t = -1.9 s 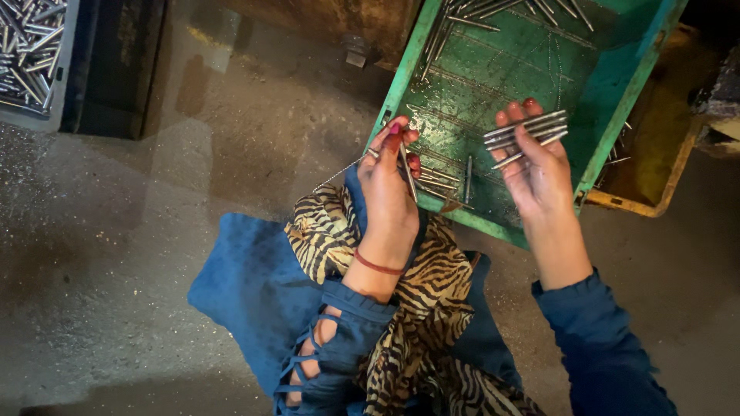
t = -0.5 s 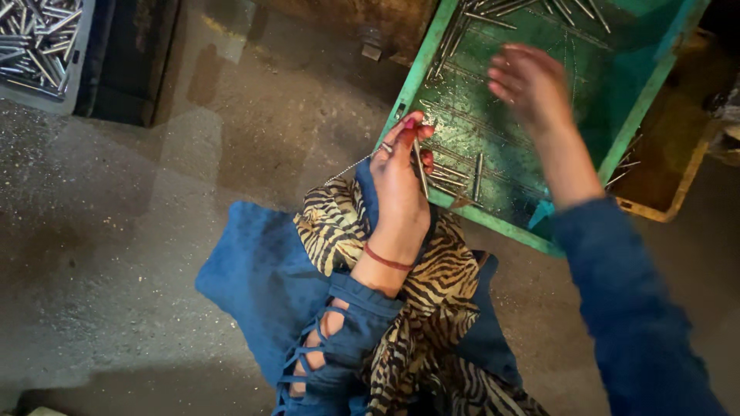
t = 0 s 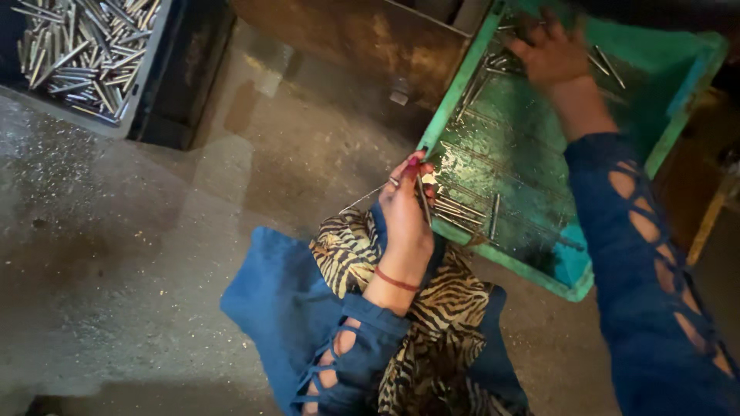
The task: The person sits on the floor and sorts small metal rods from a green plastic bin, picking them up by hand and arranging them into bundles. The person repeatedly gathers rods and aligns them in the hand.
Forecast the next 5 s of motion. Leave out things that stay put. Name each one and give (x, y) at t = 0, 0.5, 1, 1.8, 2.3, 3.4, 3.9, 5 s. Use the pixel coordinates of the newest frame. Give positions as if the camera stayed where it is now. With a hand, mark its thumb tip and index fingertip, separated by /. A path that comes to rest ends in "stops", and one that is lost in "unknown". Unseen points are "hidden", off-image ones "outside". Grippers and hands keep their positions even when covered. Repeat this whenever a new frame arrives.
small bunch of metal rods: (424, 202) (430, 198) (435, 198) (458, 187) (453, 189) stops
bundle of metal rods: hidden hidden (529, 81) (538, 73) (533, 81) (520, 103) (515, 112) (504, 133)
left hand: (413, 163)/(421, 154) (420, 161)/(427, 154) (425, 161)/(434, 152) (401, 157)/(466, 147) (400, 157)/(459, 148) (407, 157)/(459, 152) (408, 156)/(457, 153) (409, 153)/(450, 155)
right hand: (517, 54)/(503, 33) (520, 69)/(521, 59) (519, 69)/(504, 76) (523, 84)/(538, 76) (519, 66)/(541, 46) (508, 105)/(519, 87) (491, 117)/(502, 91) (483, 136)/(490, 127)

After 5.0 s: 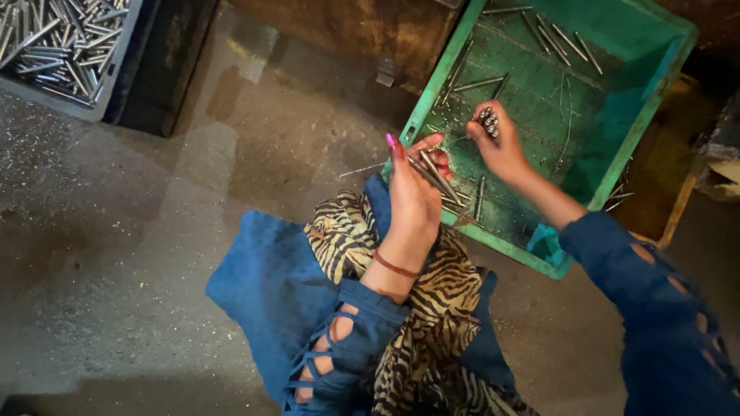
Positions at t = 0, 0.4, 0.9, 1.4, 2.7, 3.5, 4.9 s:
small bunch of metal rods: (437, 178) (432, 196) (430, 204) (456, 213) (477, 230) (483, 221) (455, 193)
bundle of metal rods: (489, 122) (500, 160) (504, 210) (507, 213) (514, 227) (512, 217) (527, 223)
left hand: (396, 141)/(437, 143) (419, 144)/(422, 141) (436, 152)/(426, 135) (495, 212)/(492, 197) (513, 230)/(518, 209) (505, 211)/(510, 195) (448, 165)/(456, 168)
right hand: (468, 126)/(475, 117) (476, 165)/(484, 154) (476, 217)/(487, 198) (494, 221)/(491, 191) (515, 239)/(499, 198) (503, 235)/(499, 154) (513, 210)/(495, 198)

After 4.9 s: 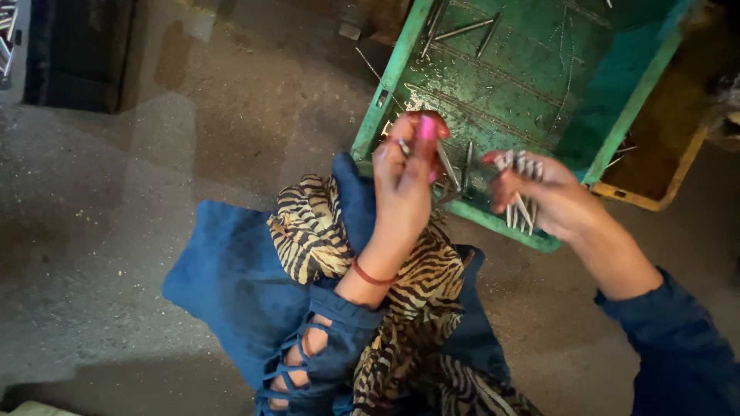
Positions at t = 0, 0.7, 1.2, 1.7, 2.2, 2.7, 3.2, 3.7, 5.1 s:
small bunch of metal rods: (439, 164) (427, 173) (427, 173) (425, 172) (421, 175) (416, 177) (415, 176) (415, 174) (423, 165)
bundle of metal rods: (519, 188) (552, 169) (561, 173) (549, 178) (562, 171) (621, 165) (613, 167) (606, 165) hidden
single metal rod: (488, 36) (488, 36) (488, 36) (488, 36) (488, 36) (488, 36) (488, 36) (488, 36) (512, 35)
left hand: (430, 133)/(440, 136) (412, 122)/(428, 120) (411, 122)/(424, 121) (411, 123)/(422, 121) (405, 123)/(417, 126) (400, 125)/(412, 130) (398, 122)/(410, 130) (393, 121)/(408, 131) (396, 116)/(417, 126)
right hand: (505, 176)/(485, 163) (577, 153)/(573, 128) (588, 158)/(585, 136) (578, 158)/(574, 137) (589, 155)/(585, 134) (637, 155)/(665, 142) (620, 158)/(648, 148) (617, 153)/(637, 142) (491, 32)/(495, 16)

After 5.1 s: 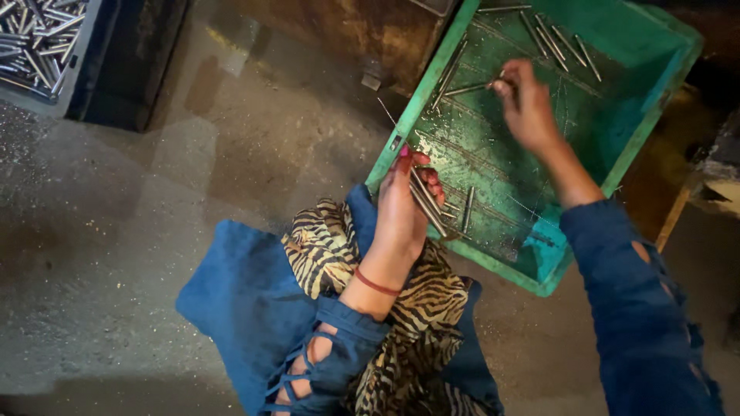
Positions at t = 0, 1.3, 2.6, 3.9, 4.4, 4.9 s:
single metal rod: (515, 92) (438, 179) hidden hidden hidden hidden
bundle of metal rods: hidden hidden (451, 90) (532, 69) (521, 114) (536, 181)
left hand: (405, 154)/(424, 165) (399, 152)/(417, 157) (395, 154)/(411, 165) (393, 152)/(403, 159) (393, 151)/(405, 160) (387, 153)/(399, 162)
right hand: (495, 88)/(500, 74) (461, 132)/(453, 120) (466, 89)/(469, 84) (528, 47)/(532, 41) (541, 99)/(538, 92) (560, 167)/(553, 157)

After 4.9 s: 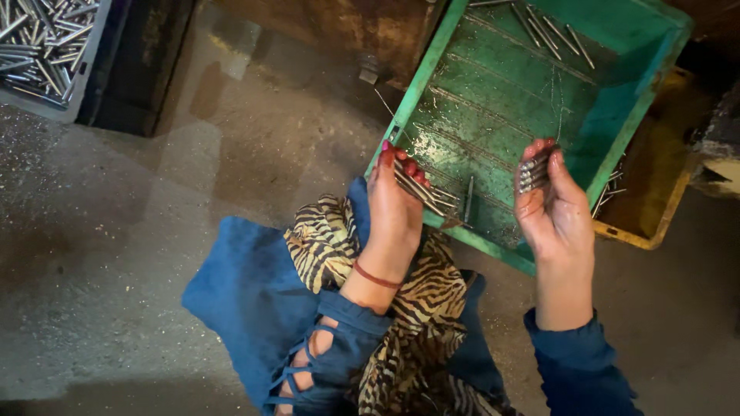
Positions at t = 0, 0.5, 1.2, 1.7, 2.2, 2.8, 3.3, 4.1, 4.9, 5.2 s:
bundle of metal rods: (536, 172) (540, 173) (535, 177) (508, 192) (527, 187) hidden hidden hidden hidden hidden
bundle of metal rods: hidden hidden hidden hidden hidden hidden (458, 206) (426, 146) hidden hidden
left hand: (388, 149)/(400, 158) (389, 151)/(400, 156) (388, 150)/(398, 153) (388, 151)/(399, 157) (385, 151)/(396, 156) (381, 151)/(393, 153) (371, 153)/(384, 153) (374, 151)/(386, 152) (380, 144)/(399, 157) (386, 145)/(400, 159)
right hand: (560, 158)/(553, 147) (566, 160)/(556, 149) (521, 174)/(529, 161) (486, 180)/(491, 169) (504, 177)/(510, 163) (548, 172)/(553, 168) (460, 198)/(476, 202) (440, 167)/(447, 168) (427, 194)/(428, 185) (446, 198)/(443, 191)

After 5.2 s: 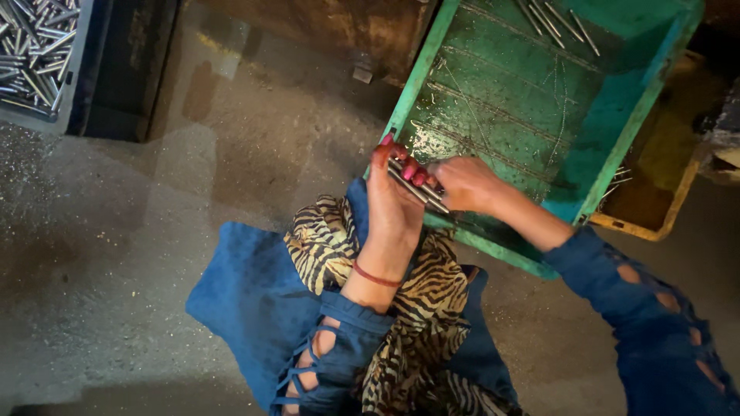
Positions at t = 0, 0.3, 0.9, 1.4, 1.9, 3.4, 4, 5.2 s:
bundle of metal rods: hidden hidden hidden (430, 155) (547, 82) (530, 80) (492, 108) (518, 168)
left hand: (384, 142)/(398, 156) (379, 144)/(393, 158) (379, 142)/(391, 157) (390, 139)/(399, 154) (396, 141)/(403, 137) (401, 141)/(409, 137) (403, 140)/(408, 147) (400, 143)/(407, 142)
right hand: (447, 191)/(444, 184) (424, 187)/(435, 187) (405, 177)/(409, 182) (441, 161)/(448, 157) (544, 74)/(539, 74) (513, 74)/(540, 37) (474, 113)/(475, 101) (503, 177)/(503, 161)

